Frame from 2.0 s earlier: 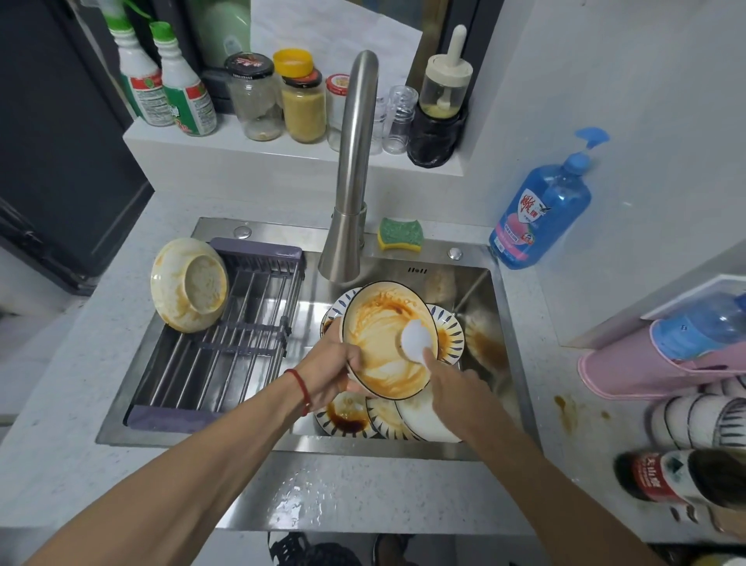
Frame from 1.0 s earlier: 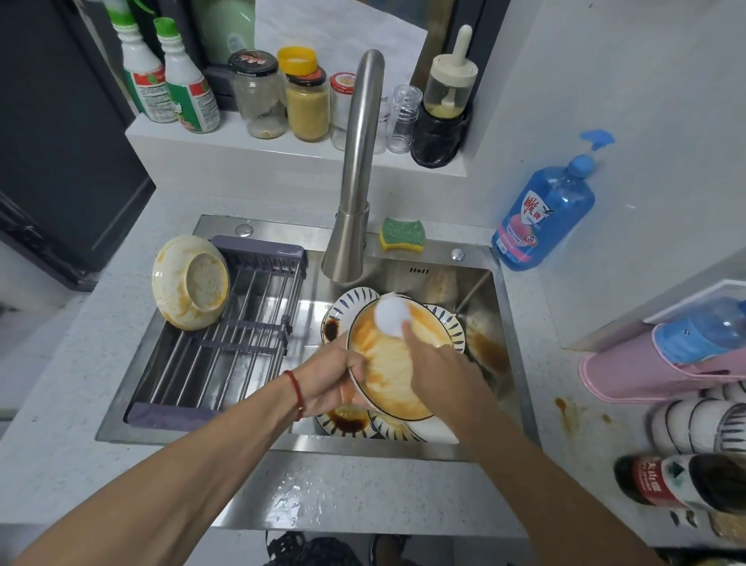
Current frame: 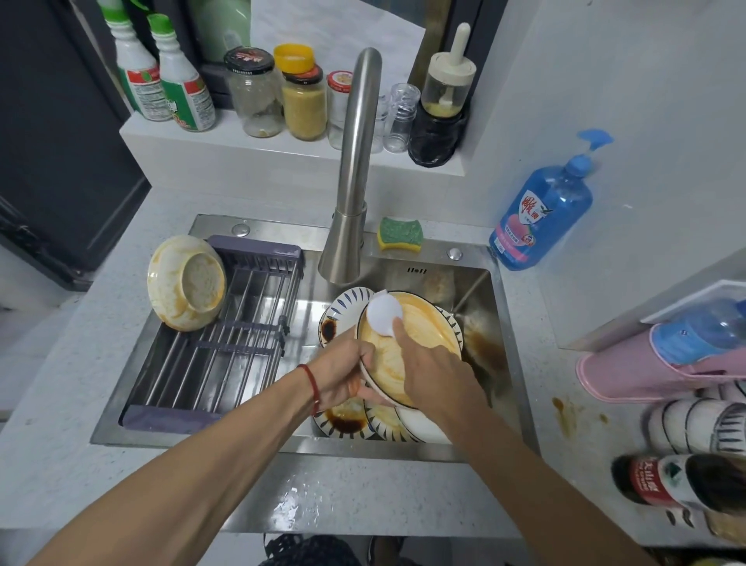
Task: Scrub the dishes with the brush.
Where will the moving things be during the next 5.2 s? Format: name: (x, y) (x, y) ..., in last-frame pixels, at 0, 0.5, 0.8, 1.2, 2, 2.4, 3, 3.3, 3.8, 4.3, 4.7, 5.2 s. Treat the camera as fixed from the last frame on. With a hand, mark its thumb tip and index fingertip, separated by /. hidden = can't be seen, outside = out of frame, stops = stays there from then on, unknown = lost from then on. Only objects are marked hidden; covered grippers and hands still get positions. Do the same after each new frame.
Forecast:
white dish brush: (386, 316) (419, 321) (397, 380) (391, 324) (405, 347) (408, 357) (421, 315) (459, 297) (476, 315) (431, 314) (409, 323) (426, 325)
white black-rimmed bowl: (406, 345) (396, 351) (389, 338) (398, 347) (381, 328) (379, 329) (374, 345) (399, 340) (412, 326) (394, 340) (384, 349) (369, 350)
left hand: (373, 375)/(399, 346) (366, 376)/(387, 338) (372, 351)/(370, 321) (372, 328)/(386, 336) (346, 306)/(362, 317) (355, 301)/(363, 306) (339, 350)/(350, 323) (355, 317)/(378, 339) (415, 333)/(394, 317) (401, 344)/(384, 332) (394, 351)/(380, 336) (365, 372)/(359, 339)
right hand: (418, 355)/(400, 310) (450, 356)/(432, 311) (427, 402)/(406, 374) (417, 347)/(403, 314) (428, 374)/(411, 341) (437, 378)/(414, 347) (427, 371)/(432, 324) (429, 352)/(449, 340) (480, 334)/(477, 314) (448, 343)/(437, 304) (434, 355)/(426, 312) (442, 349)/(433, 324)

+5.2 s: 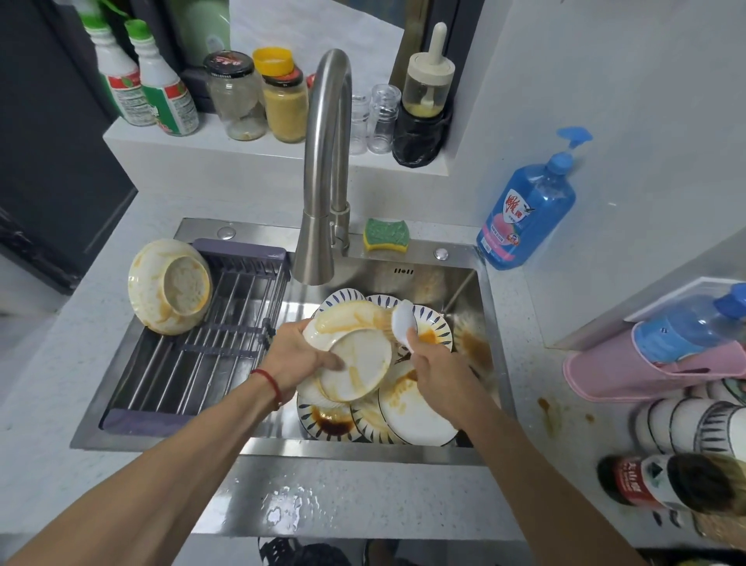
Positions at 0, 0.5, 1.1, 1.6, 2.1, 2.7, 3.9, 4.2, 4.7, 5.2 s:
white dish brush: (404, 327) (393, 326) (394, 334) (394, 342) (378, 348) (383, 343) (360, 326) (360, 328) (390, 339) (379, 336)
white black-rimmed bowl: (347, 352) (338, 355) (331, 352) (330, 348) (319, 338) (325, 330) (344, 344) (349, 344) (354, 339) (359, 348)
left hand: (343, 374)/(339, 341) (316, 377)/(325, 352) (310, 374)/(317, 336) (311, 370)/(320, 330) (308, 360)/(319, 325) (326, 346)/(333, 322) (351, 361)/(341, 317) (351, 359)/(345, 307) (348, 352)/(345, 305) (350, 360)/(355, 318)
right hand: (419, 351)/(412, 325) (412, 347)/(399, 319) (408, 354)/(395, 332) (411, 364)/(400, 342) (400, 377)/(390, 345) (396, 391)/(393, 336) (379, 364)/(368, 323) (381, 373)/(372, 322) (413, 374)/(401, 328) (401, 381)/(390, 326)

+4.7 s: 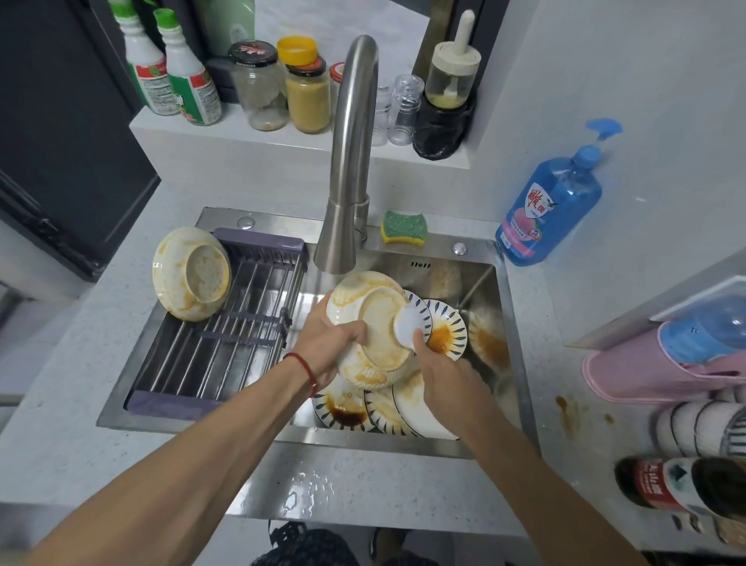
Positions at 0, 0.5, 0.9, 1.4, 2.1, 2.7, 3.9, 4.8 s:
white dish brush: (409, 330) (398, 327) (404, 319) (381, 343) (434, 286) (389, 311) (364, 308) (341, 321)
white black-rimmed bowl: (373, 329) (376, 339) (372, 343) (364, 337) (380, 346) (355, 347) (333, 348) (333, 355)
left hand: (367, 342)/(364, 296) (369, 350)/(373, 309) (368, 355)/(368, 311) (355, 351)/(361, 310) (384, 342)/(391, 306) (358, 354)/(355, 323) (331, 359)/(326, 326) (339, 355)/(341, 320)
right hand: (431, 366)/(420, 320) (420, 373)/(410, 318) (435, 360)/(417, 307) (415, 388)/(395, 331) (409, 328)/(424, 302) (407, 342)/(395, 315) (385, 336)/(373, 318) (373, 351)/(361, 316)

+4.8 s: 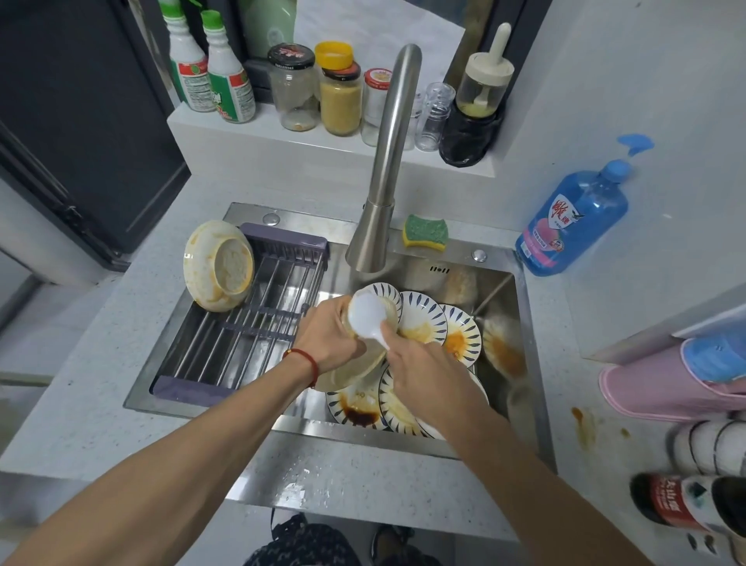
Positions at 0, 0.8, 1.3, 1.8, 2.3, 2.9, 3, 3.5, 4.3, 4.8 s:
white dish brush: (368, 319) (369, 304) (388, 307) (412, 353) (409, 357) (430, 361) (445, 361) (494, 371) (448, 322) (401, 326)
white black-rimmed bowl: (354, 352) (340, 351) (260, 285) (239, 267) (238, 268) (231, 268) stops
white black-rimmed bowl: (449, 403) (449, 403) (449, 403) (449, 403) (449, 403) (449, 403) (449, 403) (448, 401) (428, 353) (433, 345)
left hand: (363, 352)/(366, 319) (336, 354)/(339, 314) (252, 290)/(233, 264) (248, 258)/(229, 242) (236, 257)/(211, 243) (283, 299)/(285, 275) (349, 339)/(350, 331) (414, 395)/(408, 391) (400, 383)/(424, 338) (392, 374)/(425, 347)
right hand: (398, 350)/(387, 315) (390, 331)/(378, 302) (401, 326)/(394, 310) (419, 403)/(415, 373) (427, 436)/(424, 409) (436, 383)/(436, 362) (453, 386)/(450, 369) (503, 394)/(497, 382) (464, 359)/(459, 319) (421, 369)/(413, 316)

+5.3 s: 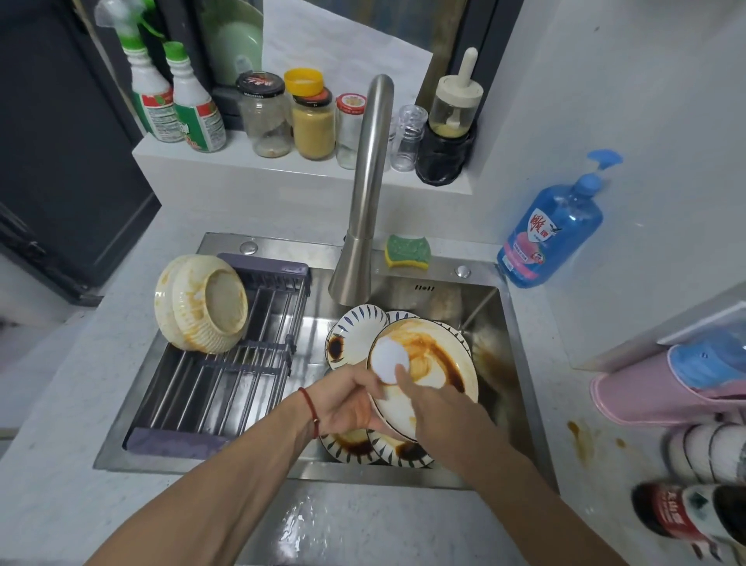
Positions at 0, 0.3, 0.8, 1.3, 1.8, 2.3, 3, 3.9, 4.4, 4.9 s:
white dish brush: (390, 363) (437, 390) (388, 348) (443, 346) (443, 394) (438, 360) (444, 364) (381, 383) (404, 358) (396, 376)
white black-rimmed bowl: (423, 376) (402, 374) (417, 370) (412, 372) (416, 366) (419, 366) (413, 363) (414, 356) (422, 358) (410, 362)
left hand: (388, 399)/(417, 379) (371, 405)/(384, 363) (383, 410)/(404, 365) (391, 411)/(408, 374) (369, 336)/(401, 357) (385, 330)/(402, 347) (386, 370)/(388, 345) (354, 331)/(392, 352) (367, 337)/(400, 353) (369, 331)/(388, 344)
right hand: (418, 403)/(396, 357) (458, 419)/(439, 382) (408, 389)/(397, 342) (462, 379)/(452, 334) (473, 423)/(445, 377) (445, 399)/(439, 351) (466, 393)/(455, 351) (420, 405)/(387, 369) (446, 394)/(413, 347) (433, 411)/(404, 362)

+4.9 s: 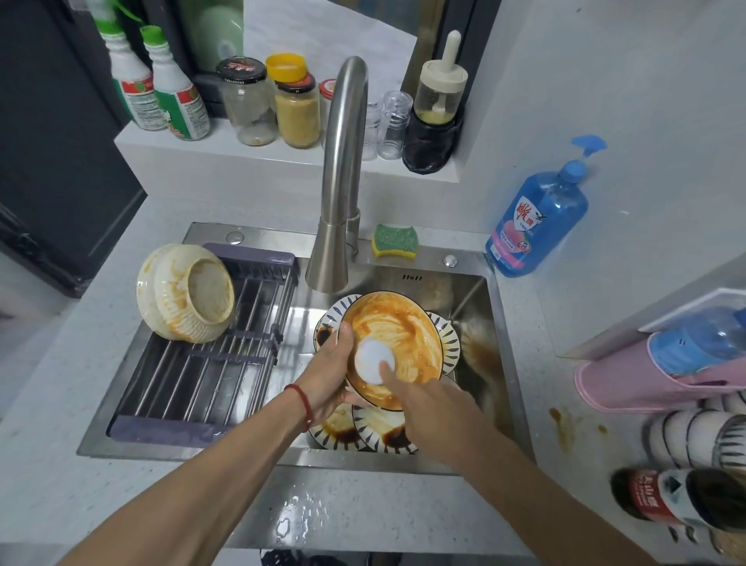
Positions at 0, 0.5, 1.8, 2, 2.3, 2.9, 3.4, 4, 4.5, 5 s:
white dish brush: (375, 363) (377, 377) (429, 350) (422, 336) (453, 320) (412, 322) (378, 330) (406, 326) (414, 333) (404, 335)
white black-rimmed bowl: (390, 349) (376, 339) (368, 354) (377, 365) (393, 353) (379, 347) (359, 354) (352, 354) (348, 355) (342, 350)
left hand: (349, 319)/(370, 332) (345, 314)/(352, 323) (336, 357)/(345, 329) (338, 367)/(357, 345) (349, 318)/(372, 335) (387, 358)/(376, 341) (362, 357)/(360, 348) (339, 377)/(346, 353) (324, 378)/(335, 350) (317, 370)/(326, 334)
right hand: (412, 398)/(384, 349) (416, 413)/(388, 361) (432, 388)/(437, 347) (398, 401)/(421, 349) (412, 373)/(438, 354) (427, 353)/(425, 313) (394, 355)/(392, 318) (419, 344)/(410, 325) (424, 347)/(415, 340) (421, 350)/(411, 337)

